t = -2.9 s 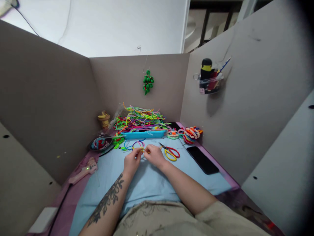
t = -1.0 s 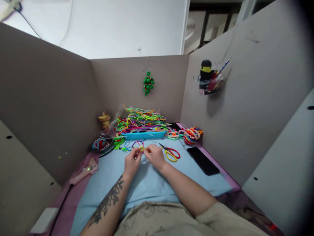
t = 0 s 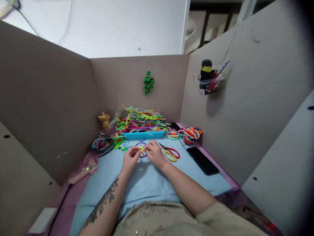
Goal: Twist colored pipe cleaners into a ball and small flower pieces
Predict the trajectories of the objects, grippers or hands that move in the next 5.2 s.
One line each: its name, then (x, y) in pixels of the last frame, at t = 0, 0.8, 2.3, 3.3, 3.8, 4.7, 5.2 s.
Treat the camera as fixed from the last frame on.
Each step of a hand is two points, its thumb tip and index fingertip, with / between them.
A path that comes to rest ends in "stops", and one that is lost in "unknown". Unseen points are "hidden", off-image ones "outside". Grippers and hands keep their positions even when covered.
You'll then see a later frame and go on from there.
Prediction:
purple pipe cleaner wheel with yellow center: (141, 149) (142, 149) (141, 149) (139, 149) (140, 149) (141, 149) (142, 156)
orange pipe cleaner: hidden hidden hidden (159, 149) (159, 149) (153, 134) (151, 135)

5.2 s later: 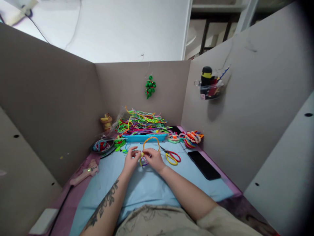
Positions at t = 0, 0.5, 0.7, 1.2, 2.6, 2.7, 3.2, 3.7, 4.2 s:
left hand: (141, 152)/(138, 148) (142, 153)/(140, 148) (141, 153)/(139, 148) (142, 153)/(140, 148) (143, 154)/(141, 149) (143, 154)/(141, 149) (143, 154)/(141, 149) (143, 155)/(142, 150) (142, 154)/(142, 154)

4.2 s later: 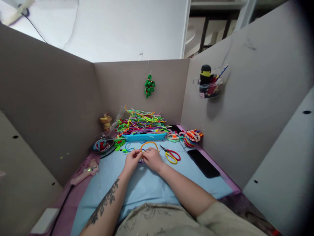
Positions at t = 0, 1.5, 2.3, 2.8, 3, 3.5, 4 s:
purple pipe cleaner wheel with yellow center: (141, 158) (141, 151) (141, 152) (140, 149) (140, 150) (142, 152) (142, 153)
orange pipe cleaner: (150, 142) (152, 146) (153, 140) (151, 148) stops
left hand: (142, 153)/(142, 153) (141, 153)/(142, 153) (142, 152)/(139, 146) (141, 151)/(140, 149) (140, 150)/(139, 150) (142, 151)/(142, 151) (144, 154)/(143, 149)
right hand: (143, 157)/(143, 157) (142, 154)/(142, 155) (143, 152)/(143, 153) (143, 152)/(144, 152) (143, 152)/(144, 151) (145, 150)/(145, 151) (145, 150)/(143, 151)

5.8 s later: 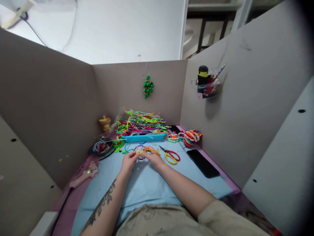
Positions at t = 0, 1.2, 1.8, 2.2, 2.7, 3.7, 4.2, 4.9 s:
purple pipe cleaner wheel with yellow center: (140, 153) (142, 154) (132, 149) (133, 148) (140, 153) (140, 153) (141, 153) (133, 148)
orange pipe cleaner: (151, 149) (154, 146) (140, 136) (141, 135) (147, 135) (148, 136) (149, 138) (139, 138)
left hand: (141, 153)/(141, 151) (144, 156)/(144, 151) (133, 149)/(131, 147) (133, 149)/(133, 147) (140, 155)/(141, 151) (142, 155)/(142, 150) (142, 155)/(141, 150) (137, 150)/(134, 148)
right hand: (144, 153)/(144, 150) (144, 151)/(144, 155) (147, 150)/(147, 148) (150, 149)/(149, 149) (148, 148)/(149, 146) (142, 159)/(142, 153) (146, 157)/(146, 156) (140, 165)/(138, 164)

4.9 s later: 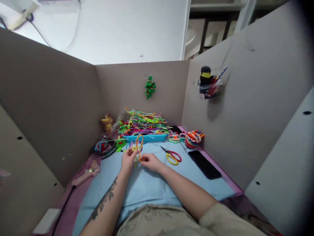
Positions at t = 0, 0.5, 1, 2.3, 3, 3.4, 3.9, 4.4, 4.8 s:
purple pipe cleaner wheel with yellow center: (135, 148) (130, 147) (141, 152) (137, 150) (140, 153) (144, 155) (146, 152) (143, 152) (137, 149)
orange pipe cleaner: (140, 138) (134, 161) (132, 169) (143, 146) (151, 145) (157, 145) (156, 144) (154, 146) (149, 144)
left hand: (138, 150)/(136, 147) (134, 149)/(132, 147) (144, 154)/(140, 150) (138, 151)/(134, 148) (142, 154)/(138, 151) (145, 158)/(144, 153) (142, 154)/(140, 149) (144, 154)/(141, 149) (137, 150)/(134, 146)
right hand: (141, 165)/(140, 163) (142, 163)/(144, 169) (146, 152)/(144, 150) (144, 159)/(141, 158) (144, 156)/(142, 153) (147, 151)/(147, 152) (149, 148)/(149, 150) (146, 149)/(146, 151) (157, 142)/(156, 144)

